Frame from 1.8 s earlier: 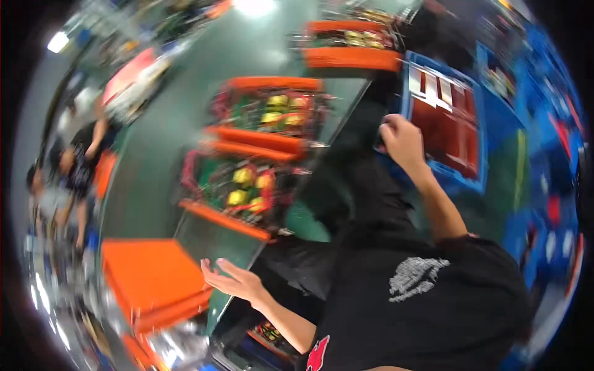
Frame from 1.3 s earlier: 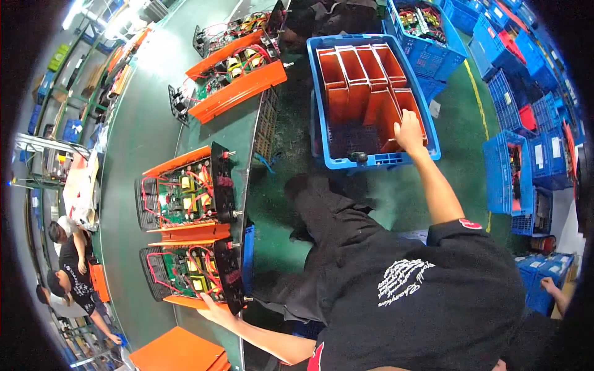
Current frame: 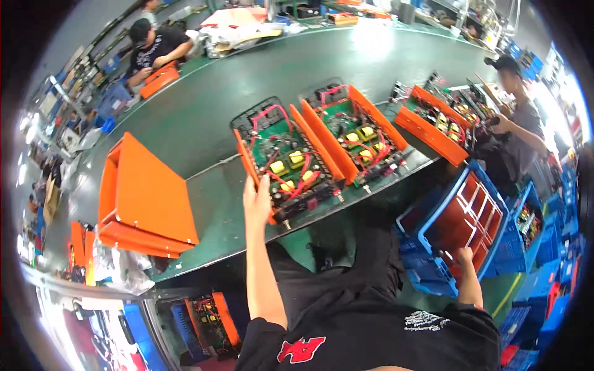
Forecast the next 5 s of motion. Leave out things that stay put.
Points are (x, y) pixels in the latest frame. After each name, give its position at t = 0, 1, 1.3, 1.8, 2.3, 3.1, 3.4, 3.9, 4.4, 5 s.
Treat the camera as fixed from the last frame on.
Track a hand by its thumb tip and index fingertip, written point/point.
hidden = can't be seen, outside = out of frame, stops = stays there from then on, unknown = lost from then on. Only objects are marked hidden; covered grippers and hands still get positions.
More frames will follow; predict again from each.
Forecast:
orange ribbed metal cover: (452, 234) (460, 170) (387, 167) (343, 179) (308, 173) (339, 192) (336, 192) (338, 198) (326, 188) (322, 160)
left hand: (266, 177)/(263, 172) (397, 202)/(404, 195) (361, 210)/(352, 197) (248, 210)/(258, 201) (222, 238)/(212, 227) (220, 234)/(222, 220) (256, 226)/(240, 215) (337, 231)/(299, 219) (332, 230)/(301, 214) (326, 217)/(316, 194)
right hand: (455, 253)/(457, 255) (499, 224)/(495, 215) (446, 205)/(440, 195) (411, 203)/(404, 206) (385, 177)/(375, 182) (402, 210)/(396, 214) (402, 212)/(398, 215) (391, 215)/(384, 210) (372, 206)/(371, 201) (373, 184)/(367, 180)

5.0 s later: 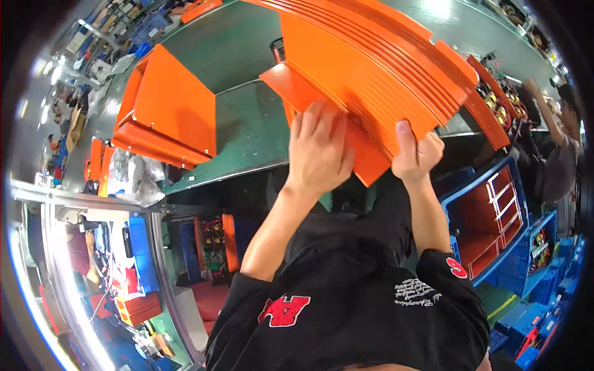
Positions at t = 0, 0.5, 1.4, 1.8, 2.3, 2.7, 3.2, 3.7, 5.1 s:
orange ribbed metal cover: (362, 88) (353, 82) (295, 75) (277, 78) (194, 86) (191, 88) (212, 107) (190, 102) (190, 102)
orange ribbed metal cover: hidden hidden hidden hidden hidden hidden (487, 256) (474, 252) (453, 134)
left hand: (352, 145)/(347, 118) (341, 141)/(342, 129) (199, 124)/(183, 106) (168, 126)/(158, 108) (142, 33)/(108, 71) (192, 73)/(140, 89) (178, 105)/(128, 117) (237, 127)/(237, 124) (389, 146)/(398, 143)
right hand: (410, 123)/(404, 117) (406, 131)/(402, 114) (389, 102)/(372, 88) (379, 109)/(349, 90) (269, 101)/(244, 114) (327, 163)/(306, 171) (481, 217)/(480, 218) (475, 251)/(475, 256) (485, 209)/(497, 188)

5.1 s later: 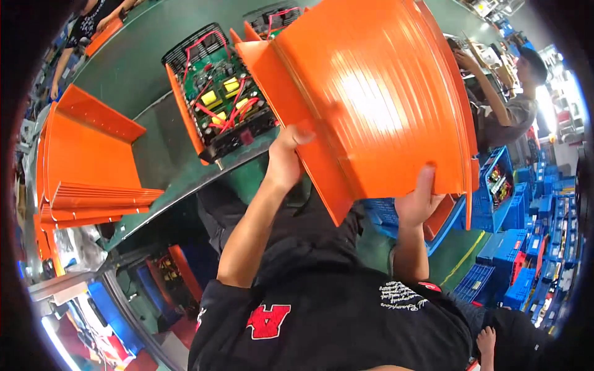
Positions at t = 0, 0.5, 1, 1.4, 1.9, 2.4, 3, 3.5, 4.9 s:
orange ribbed metal cover: (371, 107) (306, 100) (275, 83) (253, 95) (203, 125) (177, 120) (130, 95) (111, 119) (111, 119)
orange ribbed metal cover: hidden hidden hidden hidden hidden hidden (445, 222) (445, 222) (476, 194)
left hand: (299, 137)/(309, 130) (246, 135)/(256, 115) (272, 125)/(229, 117) (210, 139)/(200, 130) (156, 171)/(169, 160) (159, 185)/(171, 183) (131, 184)/(83, 226) (123, 160)/(80, 200) (230, 207)/(212, 202)
right hand: (427, 176)/(437, 151) (393, 145)/(398, 130) (359, 109)/(341, 98) (338, 96)/(327, 84) (248, 126)/(242, 111) (201, 67)/(204, 60) (108, 75)/(108, 79) (286, 95)/(283, 86) (445, 196)/(443, 195)

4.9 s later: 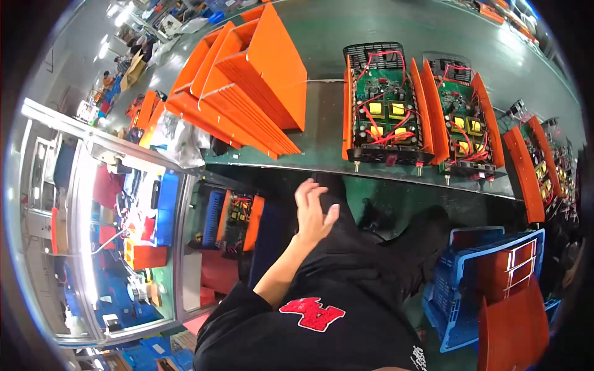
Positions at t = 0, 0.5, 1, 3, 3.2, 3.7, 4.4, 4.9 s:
orange ribbed metal cover: (513, 329) (484, 188) (430, 184) (283, 78) stops
orange ribbed metal cover: (518, 314) (518, 314) (518, 314) (518, 314) (518, 314) (511, 304) (505, 304) (503, 318)
left hand: (338, 202)/(327, 188) (367, 185)/(403, 181) (342, 161)/(356, 161) (292, 80)/(235, 77) (284, 79)/(234, 70) (278, 77)/(228, 49) (363, 171)/(338, 139) (362, 208)/(361, 200)
right hand: (492, 312)/(491, 310) (520, 262)/(530, 242) (476, 244)/(494, 216) (288, 135)/(292, 128) (328, 154)/(333, 148) (509, 306)/(501, 315) (505, 314)/(501, 306) (486, 313)/(486, 309)

